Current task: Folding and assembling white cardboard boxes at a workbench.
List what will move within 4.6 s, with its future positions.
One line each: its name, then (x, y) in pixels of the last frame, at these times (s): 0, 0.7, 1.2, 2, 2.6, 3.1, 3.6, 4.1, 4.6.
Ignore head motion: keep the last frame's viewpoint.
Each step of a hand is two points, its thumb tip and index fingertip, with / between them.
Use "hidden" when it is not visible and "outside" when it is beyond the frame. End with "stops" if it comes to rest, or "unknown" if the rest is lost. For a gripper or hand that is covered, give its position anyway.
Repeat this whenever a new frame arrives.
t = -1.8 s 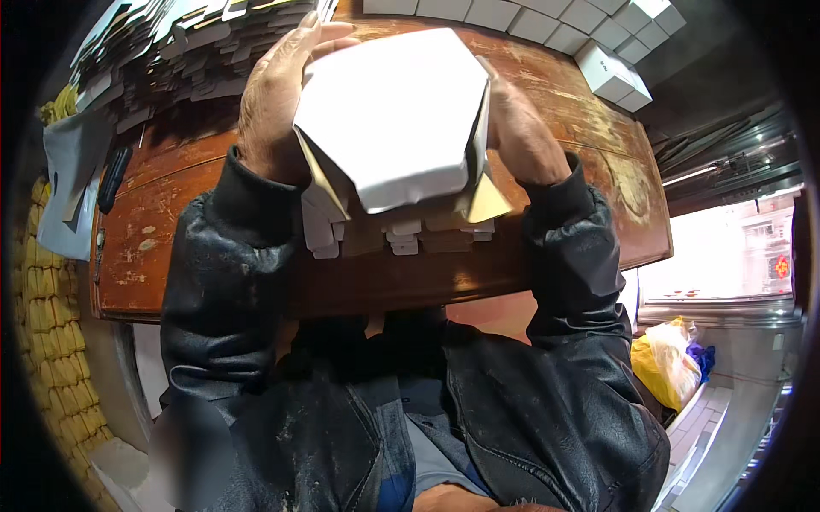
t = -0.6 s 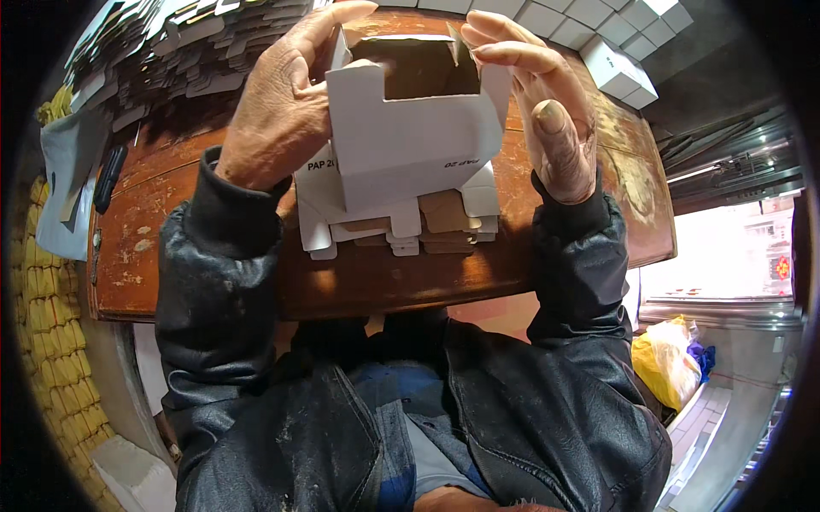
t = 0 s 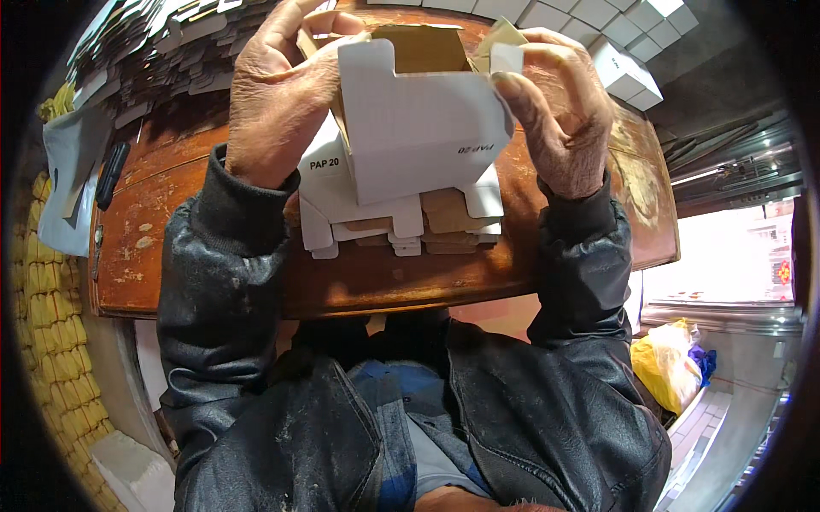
left hand: (363, 35)/outside (368, 51)/outside (376, 40)/(325, 1) (404, 84)/(379, 14) (403, 98)/(430, 67) (421, 128)/(442, 85) (423, 119)/(431, 59) (436, 106)/(453, 28) (420, 149)/(440, 84)
right hand: (485, 89)/(518, 54) (465, 94)/(488, 64) (472, 93)/(478, 47) (465, 96)/(466, 48) (455, 103)/(473, 46) (457, 118)/(460, 78) (450, 113)/(462, 76) (449, 110)/(453, 76) (453, 81)/(455, 39)

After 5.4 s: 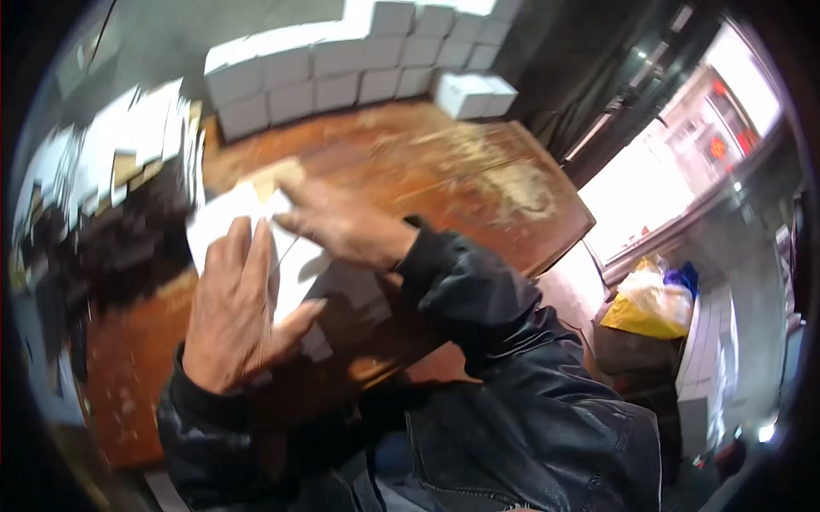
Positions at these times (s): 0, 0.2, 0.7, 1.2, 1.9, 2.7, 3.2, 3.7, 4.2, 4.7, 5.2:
white cardboard box: (282, 256) (294, 247) (275, 242) (285, 220) (313, 166) (340, 11) (335, 9) (349, 5) hidden hidden hidden
white cardboard box: (331, 301) (331, 301) (331, 301) (331, 301) (331, 301) (331, 301) (331, 301) (331, 301) (299, 252) (297, 265) (305, 249)
left hand: (309, 307)/(259, 223) (303, 300)/(258, 214) (249, 291)/(242, 206) (272, 257)/(261, 212) (238, 220)/(206, 180) (275, 238)/(259, 205) (272, 244)/(260, 212) (270, 234)/(257, 206) (229, 230)/(211, 224) (197, 255)/(212, 233) (224, 232)/(197, 225)
right hand: (281, 222)/(286, 181) (292, 229)/(287, 174) (323, 272)/(285, 170) (327, 242)/(305, 153) (356, 189)/(359, 102) (337, 19)/outside (333, 19)/outside (375, 17)/outside (345, 186)/(358, 186) (333, 223)/(355, 216) (337, 208)/(339, 197)

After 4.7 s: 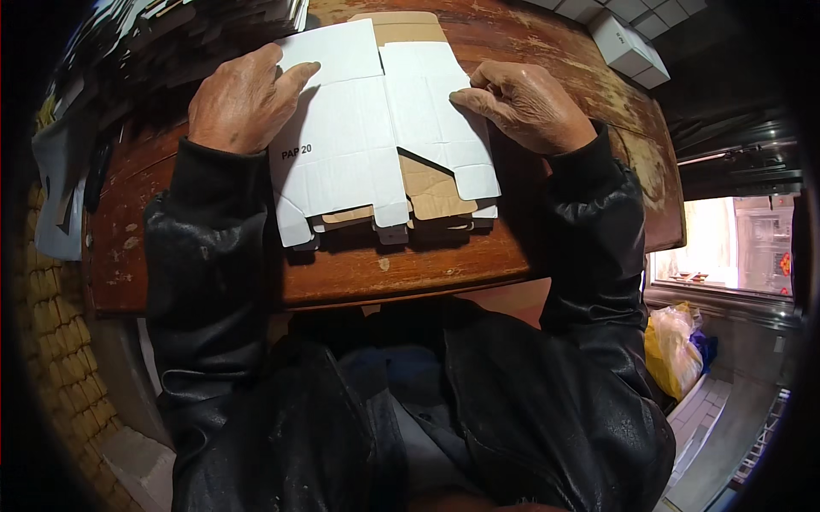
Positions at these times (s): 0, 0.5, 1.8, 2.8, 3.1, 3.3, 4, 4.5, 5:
white cardboard box: (382, 131) (394, 116) (425, 47) (411, 43) (464, 31) (466, 2) (471, 40) (471, 63) (444, 72)
left hand: (272, 81)/(299, 61) (317, 60)/(283, 50) (357, 11)/outside (208, 99)/(312, 16) (327, 17)/outside outside (366, 26)/outside (347, 26)/outside (399, 125)/outside
right hand: (461, 94)/(484, 99) (473, 79)/(475, 70) (509, 40)/outside (580, 27)/outside (558, 27)/(532, 5) (550, 20)/outside (540, 35)/outside (588, 27)/outside (534, 23)/outside

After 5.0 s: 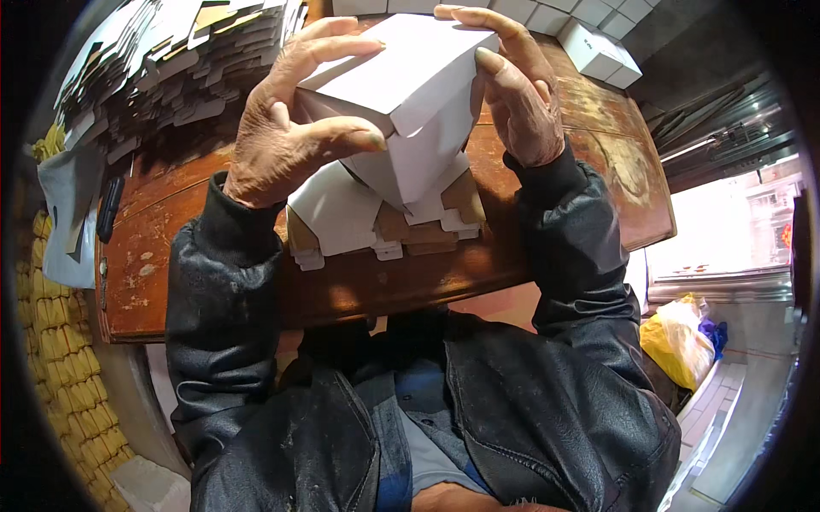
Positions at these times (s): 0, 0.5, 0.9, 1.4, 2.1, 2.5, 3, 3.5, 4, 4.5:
white cardboard box: (404, 113) (410, 131) (413, 152) (392, 171) (384, 174) (385, 174) (384, 174) (397, 167) (376, 166) (373, 160)
left hand: (375, 157)/(373, 38) (368, 116)/(355, 29) (379, 112)/(396, 64) (357, 118)/(393, 62) (352, 117)/(375, 54) (356, 130)/(367, 62) (356, 119)/(363, 59) (359, 100)/(378, 72) (348, 122)/(378, 86) (347, 113)/(370, 74)
right hand: (484, 52)/(465, 8) (473, 40)/(452, 16) (438, 67)/(441, 28) (424, 79)/(434, 30) (422, 86)/(419, 63) (423, 86)/(420, 62) (411, 96)/(415, 72) (426, 90)/(422, 86) (409, 291)/(409, 100) (411, 250)/(382, 115)

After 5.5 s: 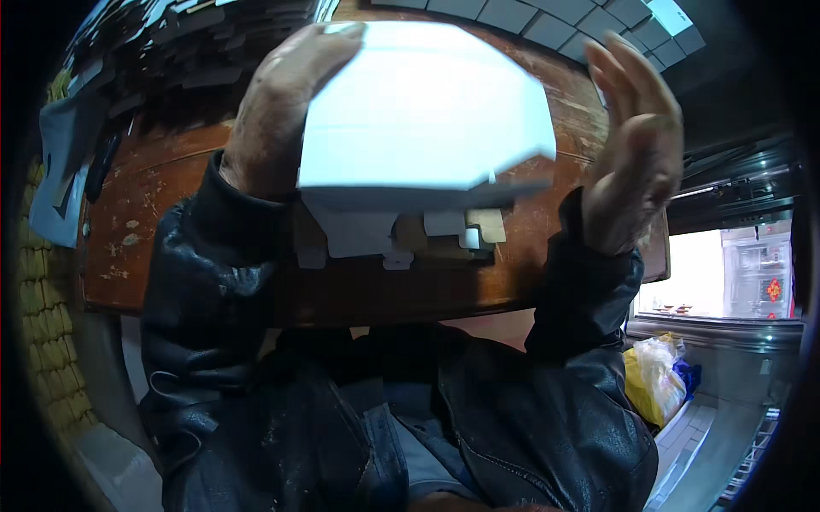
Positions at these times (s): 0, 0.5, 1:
white cardboard box: (420, 118) (398, 74) (417, 132)
left hand: (367, 77)/(369, 43) (266, 19)/(313, 11) (374, 73)/(393, 52)
right hand: (663, 133)/(627, 52) (567, 121)/(507, 104) (510, 189)/(533, 125)

